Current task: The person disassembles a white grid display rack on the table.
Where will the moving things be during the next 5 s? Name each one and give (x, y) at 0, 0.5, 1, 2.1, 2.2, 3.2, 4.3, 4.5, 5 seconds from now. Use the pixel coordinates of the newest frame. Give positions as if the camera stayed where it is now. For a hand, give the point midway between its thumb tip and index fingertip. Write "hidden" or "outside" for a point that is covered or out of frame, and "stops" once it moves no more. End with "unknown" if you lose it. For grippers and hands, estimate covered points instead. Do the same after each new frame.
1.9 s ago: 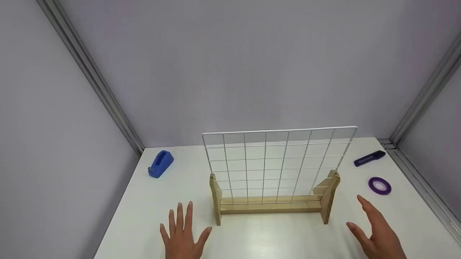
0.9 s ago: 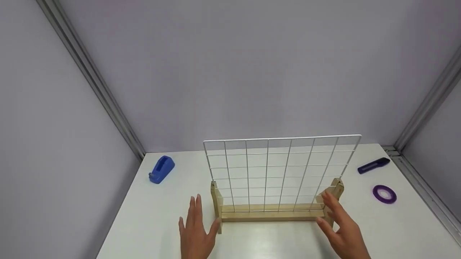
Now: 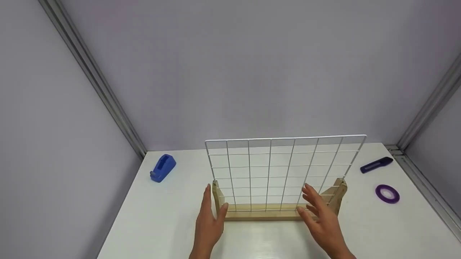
white wire grid panel: (278, 178) (278, 178) (278, 178) (278, 178) (279, 177) (280, 174) (279, 164) (279, 161) (280, 155)
right hand: (300, 192) (292, 191) (284, 188) (273, 180) (273, 180) (272, 175) (272, 165) (272, 165) (273, 159)

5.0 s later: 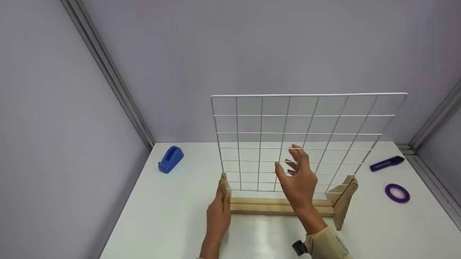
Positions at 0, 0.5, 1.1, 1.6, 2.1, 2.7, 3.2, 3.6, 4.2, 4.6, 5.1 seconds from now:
white wire grid panel: (292, 150) (291, 144) (291, 141) (292, 137) (294, 132) (296, 127) (303, 123) (310, 123) (316, 124) stops
left hand: (225, 185) (225, 184) (225, 186) (226, 186) (226, 186) (226, 185) (226, 187) (226, 185) (230, 177) (232, 177) (233, 182)
right hand: (284, 154) (289, 147) (288, 144) (289, 141) (290, 137) (292, 132) (297, 129) (304, 128) (311, 130) stops

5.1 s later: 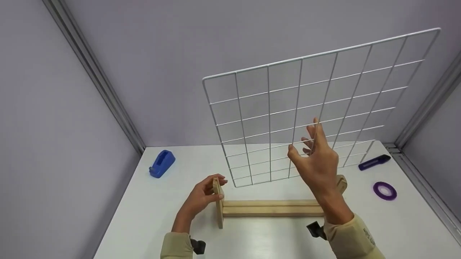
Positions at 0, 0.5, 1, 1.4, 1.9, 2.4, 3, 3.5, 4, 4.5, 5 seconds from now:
white wire grid panel: (306, 127) (306, 128) (304, 127) (303, 128) (304, 130) (304, 133) (302, 142) (304, 151) (303, 158) (301, 167) (300, 175)
wooden rack base: (273, 209) (273, 208) (272, 207) (272, 206) (271, 204) (268, 200) (265, 196) (265, 195) (264, 194) (263, 192) (260, 189)
left hand: (225, 185) (224, 186) (222, 184) (221, 186) (220, 187) (219, 187) (218, 187) (218, 188) (217, 189) (216, 188) (213, 188)
right hand: (302, 132) (303, 134) (302, 133) (303, 134) (305, 137) (306, 139) (306, 145) (307, 156) (308, 163) (306, 170) (306, 176)

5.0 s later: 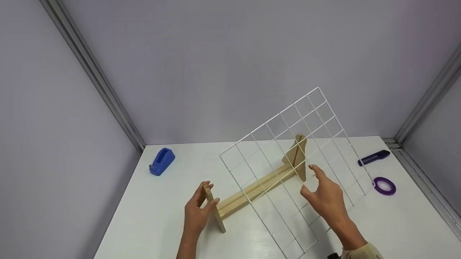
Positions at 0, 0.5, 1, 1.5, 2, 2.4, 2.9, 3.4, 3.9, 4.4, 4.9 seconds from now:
white wire grid panel: (300, 173) (301, 178) (303, 183) (304, 184) (307, 189) (308, 194) (310, 200) (310, 204) (310, 209) (311, 213) (311, 216)
wooden rack base: (261, 187) (260, 187) (260, 187) (258, 185) (256, 184) (252, 182) stops
right hand: (307, 174) (309, 179) (311, 184) (312, 184) (315, 190) (316, 194) (318, 200) (318, 205) (317, 211) (318, 217) (318, 219)

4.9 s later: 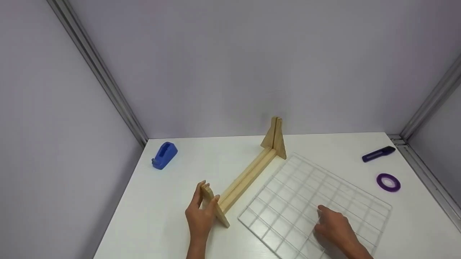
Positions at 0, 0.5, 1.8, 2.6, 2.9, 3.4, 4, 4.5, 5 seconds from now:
left hand: (211, 186) (212, 186) (213, 186) (213, 188) (218, 190) (220, 193) (219, 194) (220, 195) (220, 198)
right hand: (320, 215) (318, 221) (317, 221) (308, 209) (306, 211) (305, 213) stops

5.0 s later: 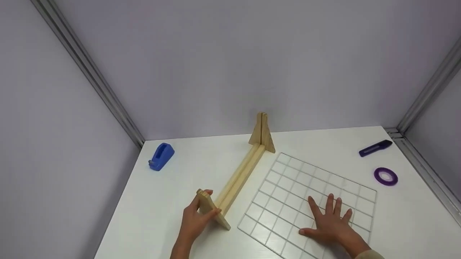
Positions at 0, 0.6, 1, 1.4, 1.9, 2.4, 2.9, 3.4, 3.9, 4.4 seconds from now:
white wire grid panel: (308, 209) (306, 205) (307, 203) (307, 202) (307, 200) (307, 200) (308, 200) (310, 199) (310, 196) (311, 194)
wooden rack base: (243, 175) (239, 176) (240, 177) (239, 178) (238, 179) (238, 179) (238, 180) (238, 180) (235, 183) (234, 185)
left hand: (217, 197) (218, 201) (218, 203) (221, 205) (222, 207) (223, 208) (226, 211) (228, 213) (233, 218) (235, 222)
right hand: (304, 211) (304, 207) (306, 205) (306, 204) (306, 202) (306, 195) (299, 204) (298, 208) (300, 206) (302, 203)

